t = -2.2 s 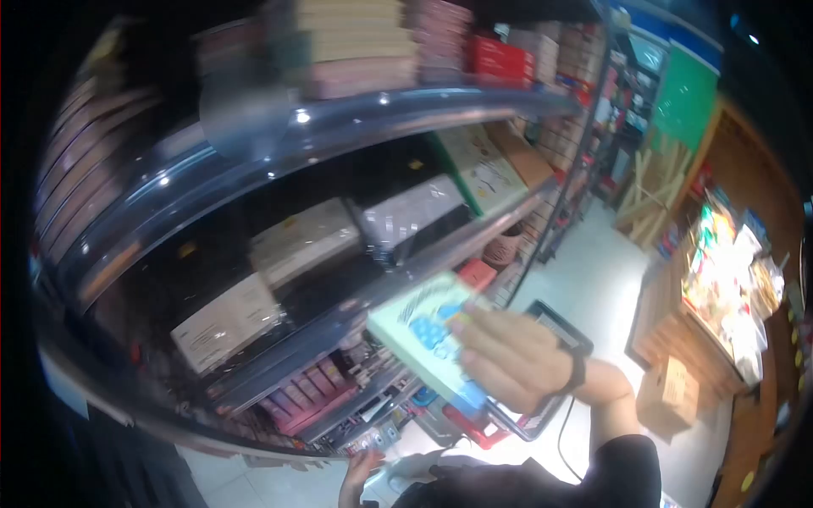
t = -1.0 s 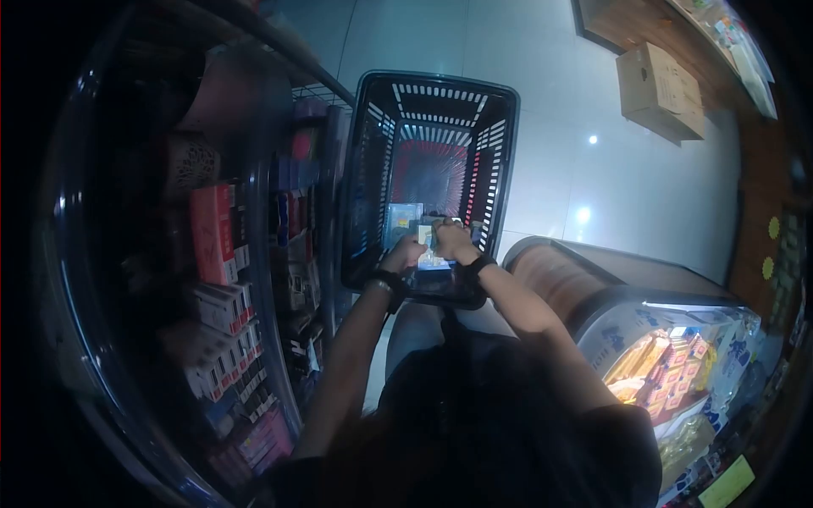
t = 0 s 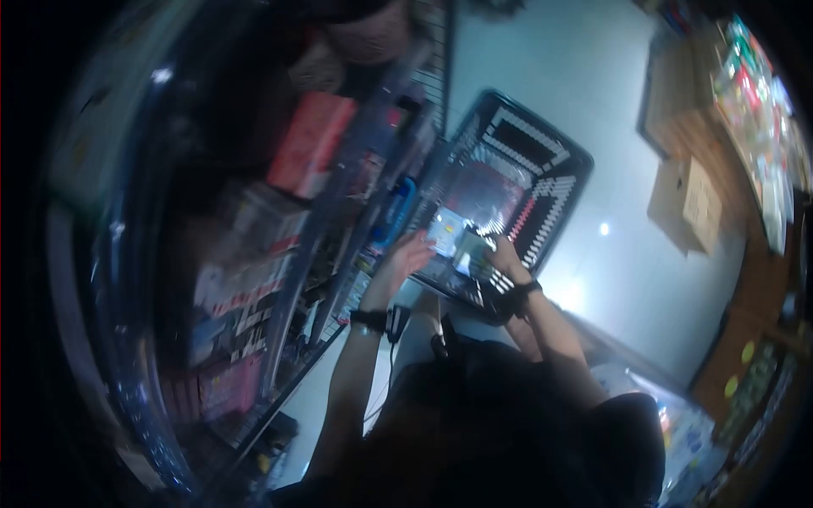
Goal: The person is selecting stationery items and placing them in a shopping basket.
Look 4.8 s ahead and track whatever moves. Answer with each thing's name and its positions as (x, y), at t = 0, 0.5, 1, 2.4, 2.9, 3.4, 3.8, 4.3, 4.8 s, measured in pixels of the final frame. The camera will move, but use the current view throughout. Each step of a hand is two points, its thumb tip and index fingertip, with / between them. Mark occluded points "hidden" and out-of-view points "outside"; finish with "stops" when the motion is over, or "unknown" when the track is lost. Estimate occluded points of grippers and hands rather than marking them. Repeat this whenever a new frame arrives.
green cartoon notebook with blue edge: hidden hidden hidden hidden outside (450, 299) (478, 255) (481, 260) (483, 261)
left hand: (417, 236)/(425, 233) (317, 403)/(320, 394) (310, 425)/(313, 416) (311, 406)/(315, 399) (318, 391)/(333, 384) (441, 292)/(449, 282) (465, 251)/(468, 243) (475, 260)/(460, 235) (478, 270)/(471, 255)
right hand: (485, 248)/(484, 236) (232, 335)/(214, 314) unknown

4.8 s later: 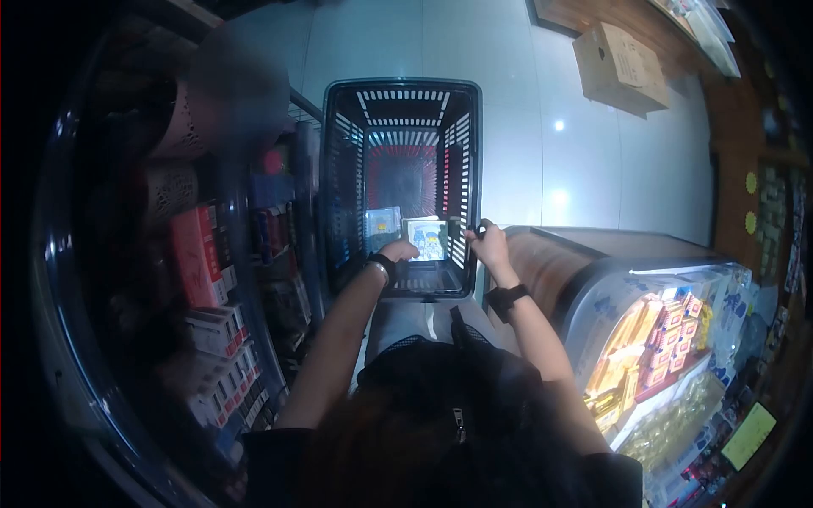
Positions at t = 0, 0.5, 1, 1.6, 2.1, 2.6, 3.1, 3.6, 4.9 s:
green cartoon notebook with blue edge: (426, 241) (426, 243) (426, 243) (427, 243) (338, 282) (286, 507) outside outside hidden
left hand: (424, 254)/(414, 240) (390, 236)/(383, 234) (417, 232)/(406, 233) (418, 248)/(413, 244) (334, 302)/(331, 288) (298, 507)/(280, 494) outside outside unknown
right hand: (465, 233)/(477, 226) (467, 239)/(474, 224) (464, 235)/(477, 226) (463, 235)/(476, 226) (468, 235)/(480, 225) (322, 501)/(293, 488) outside outside unknown

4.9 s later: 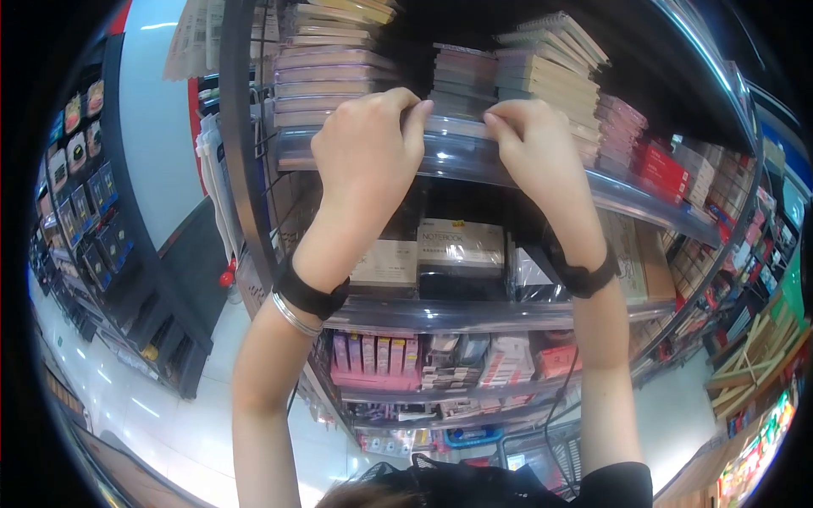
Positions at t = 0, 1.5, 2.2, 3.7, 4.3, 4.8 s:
green cartoon notebook with blue edge: hidden (508, 490) (551, 447) (449, 86) (443, 108) hidden
left hand: (427, 104)/(411, 101) (494, 447)/(494, 443) (514, 440)/(515, 436) (443, 93)/(386, 73) (417, 100)/(401, 94) (401, 231)/(385, 206)
right hand: (493, 115)/(493, 111) (507, 491)/(531, 479) (579, 432)/(556, 430) (462, 89)/(454, 79) (475, 107)/(461, 103) (594, 352)/(601, 345)

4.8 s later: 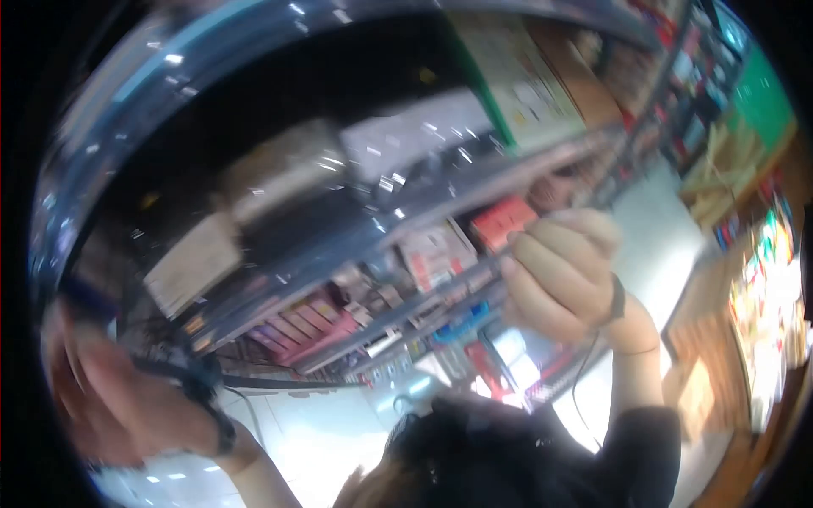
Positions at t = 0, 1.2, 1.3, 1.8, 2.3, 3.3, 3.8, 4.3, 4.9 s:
blue cartoon notebook with yellow edge: hidden (523, 360) (523, 361) (514, 325) (326, 381) hidden hidden hidden hidden
left hand: (83, 326)/(67, 307) (458, 355)/(448, 342) (454, 356)/(443, 343) (466, 350)/(466, 338) (314, 413)/(287, 344) unknown
right hand: (509, 266)/(512, 259) (513, 373)/(525, 347) (512, 366)/(528, 345) (519, 350)/(509, 310) (370, 418)/(332, 397) unknown

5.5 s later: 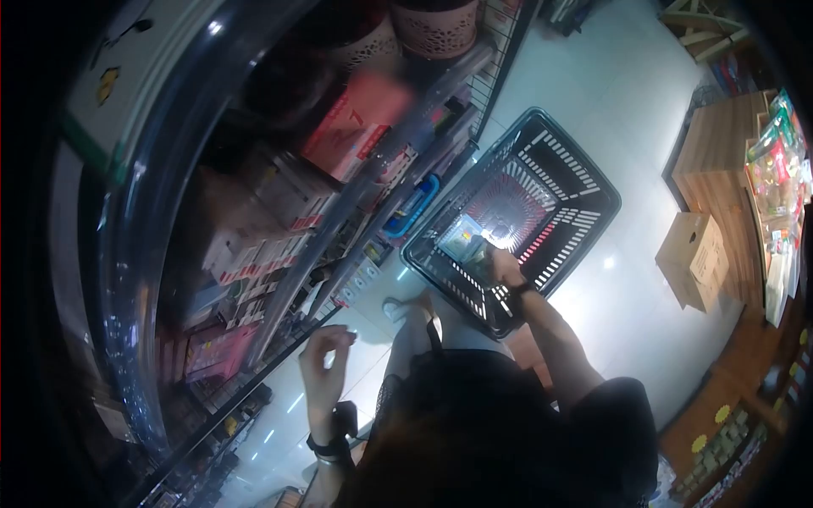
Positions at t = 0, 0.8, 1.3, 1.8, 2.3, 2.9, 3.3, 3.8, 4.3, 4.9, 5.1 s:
green cartoon notebook with blue edge: (481, 260) (220, 462) hidden hidden hidden hidden hidden hidden hidden hidden hidden
green cartoon notebook with pink edge: hidden hidden hidden hidden hidden hidden (487, 268) (487, 259) (478, 258) (303, 437) (225, 470)
left hand: (346, 341)/(345, 330) (229, 482)/(222, 456) unknown
right hand: (486, 264)/(487, 252) (283, 501)/(229, 482) unknown

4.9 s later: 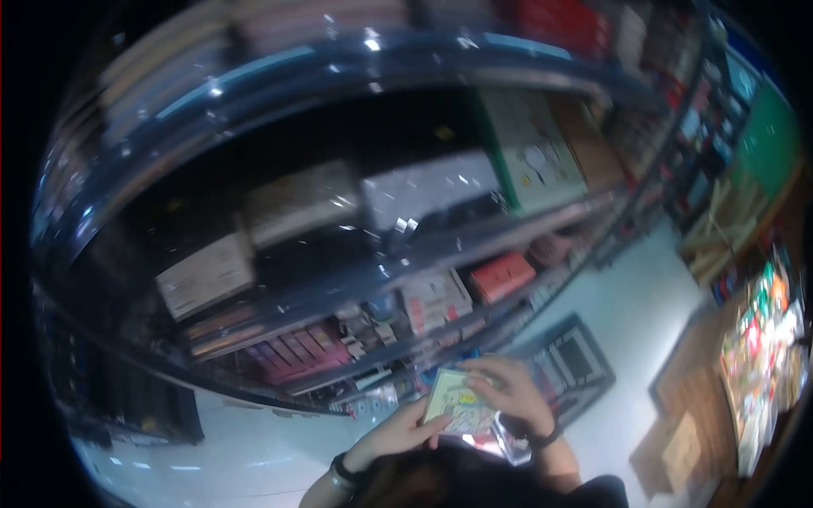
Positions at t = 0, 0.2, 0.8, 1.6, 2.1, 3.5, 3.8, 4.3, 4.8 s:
green cartoon notebook with pink edge: (460, 403) (384, 395) hidden (134, 34) hidden hidden hidden (130, 33) (130, 33)
green cartoon notebook with pink edge: hidden hidden hidden hidden hidden (528, 389) (474, 389) (272, 363) hidden
left hand: (445, 421)/(447, 413) (378, 414)/(380, 390) unknown
right hand: (470, 385)/(466, 365) (414, 416)/(403, 384) unknown

